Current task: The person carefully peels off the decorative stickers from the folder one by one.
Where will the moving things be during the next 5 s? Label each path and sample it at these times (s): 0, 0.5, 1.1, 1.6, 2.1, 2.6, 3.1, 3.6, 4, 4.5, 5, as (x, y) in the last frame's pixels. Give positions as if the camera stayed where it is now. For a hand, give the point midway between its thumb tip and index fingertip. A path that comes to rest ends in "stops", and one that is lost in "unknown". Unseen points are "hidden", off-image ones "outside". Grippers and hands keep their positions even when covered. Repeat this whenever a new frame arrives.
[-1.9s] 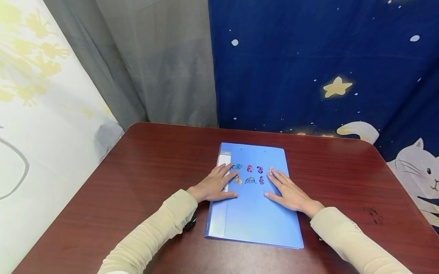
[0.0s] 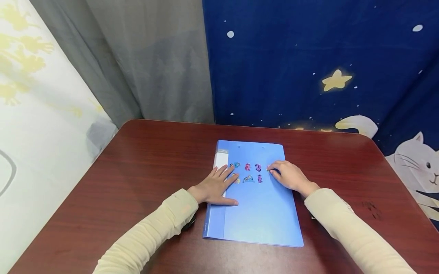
pale pink pony sticker: (269, 169) (270, 169) (270, 169) (269, 168) (270, 169) (270, 168) (283, 172) (296, 170) stops
right hand: (266, 171) (267, 168) (268, 167) (268, 167) (268, 168) (270, 168) (283, 170) (295, 168) (295, 166) (294, 165) (294, 171)

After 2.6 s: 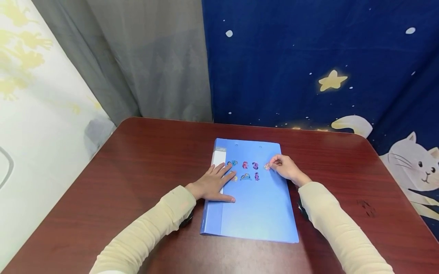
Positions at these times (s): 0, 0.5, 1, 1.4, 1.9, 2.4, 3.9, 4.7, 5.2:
pale pink pony sticker: (268, 167) (280, 170) (293, 168) (292, 167) (292, 167) (292, 168) hidden (293, 168) (293, 168)
right hand: (267, 166) (280, 168) (292, 166) (292, 165) (290, 163) (290, 169) (271, 172) (256, 174) (254, 175)

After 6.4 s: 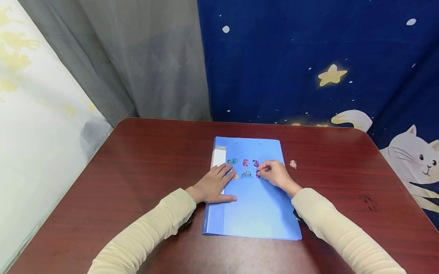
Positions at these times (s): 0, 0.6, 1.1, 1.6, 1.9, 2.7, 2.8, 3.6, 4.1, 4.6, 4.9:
slim purple pony sticker: (258, 174) (260, 174) (296, 165) (304, 165) stops
right hand: (256, 172) (258, 172) (293, 162) (302, 162) (301, 162) (302, 164) (302, 164) (279, 165) (258, 162) (256, 162) (254, 162)

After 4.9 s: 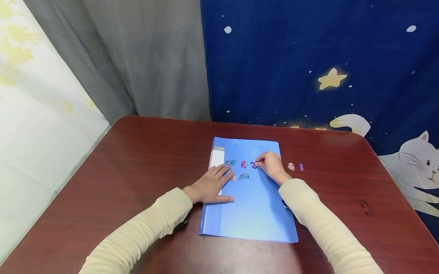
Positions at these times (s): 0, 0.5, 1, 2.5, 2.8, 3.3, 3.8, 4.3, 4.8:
dark violet pony sticker: (254, 165) (254, 165) (254, 165) (310, 167) stops
right hand: (252, 163) (252, 164) (252, 164) (310, 164) (312, 165) (312, 165) (311, 167) (309, 166) (281, 164)

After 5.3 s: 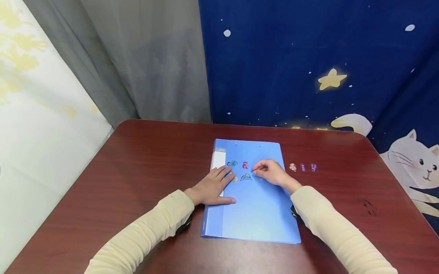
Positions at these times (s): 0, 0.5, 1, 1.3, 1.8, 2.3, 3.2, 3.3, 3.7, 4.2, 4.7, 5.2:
blue rainbow pony sticker: (246, 177) (246, 177) (246, 178) (246, 177) (245, 177) (272, 173) (320, 168) (323, 167) stops
right hand: (251, 172) (245, 176) (244, 177) (245, 177) (245, 177) (272, 170) (321, 165) (323, 165) (326, 165) (324, 165) (323, 166) (325, 169)

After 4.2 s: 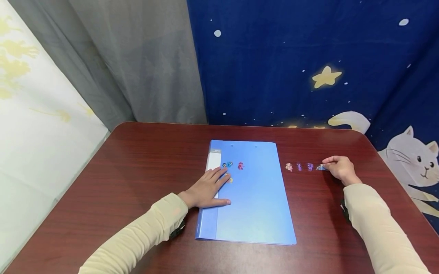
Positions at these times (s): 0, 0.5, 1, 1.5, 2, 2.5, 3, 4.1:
right hand: (320, 164) (320, 165) (321, 168) (305, 162) (255, 164) (241, 164) stops

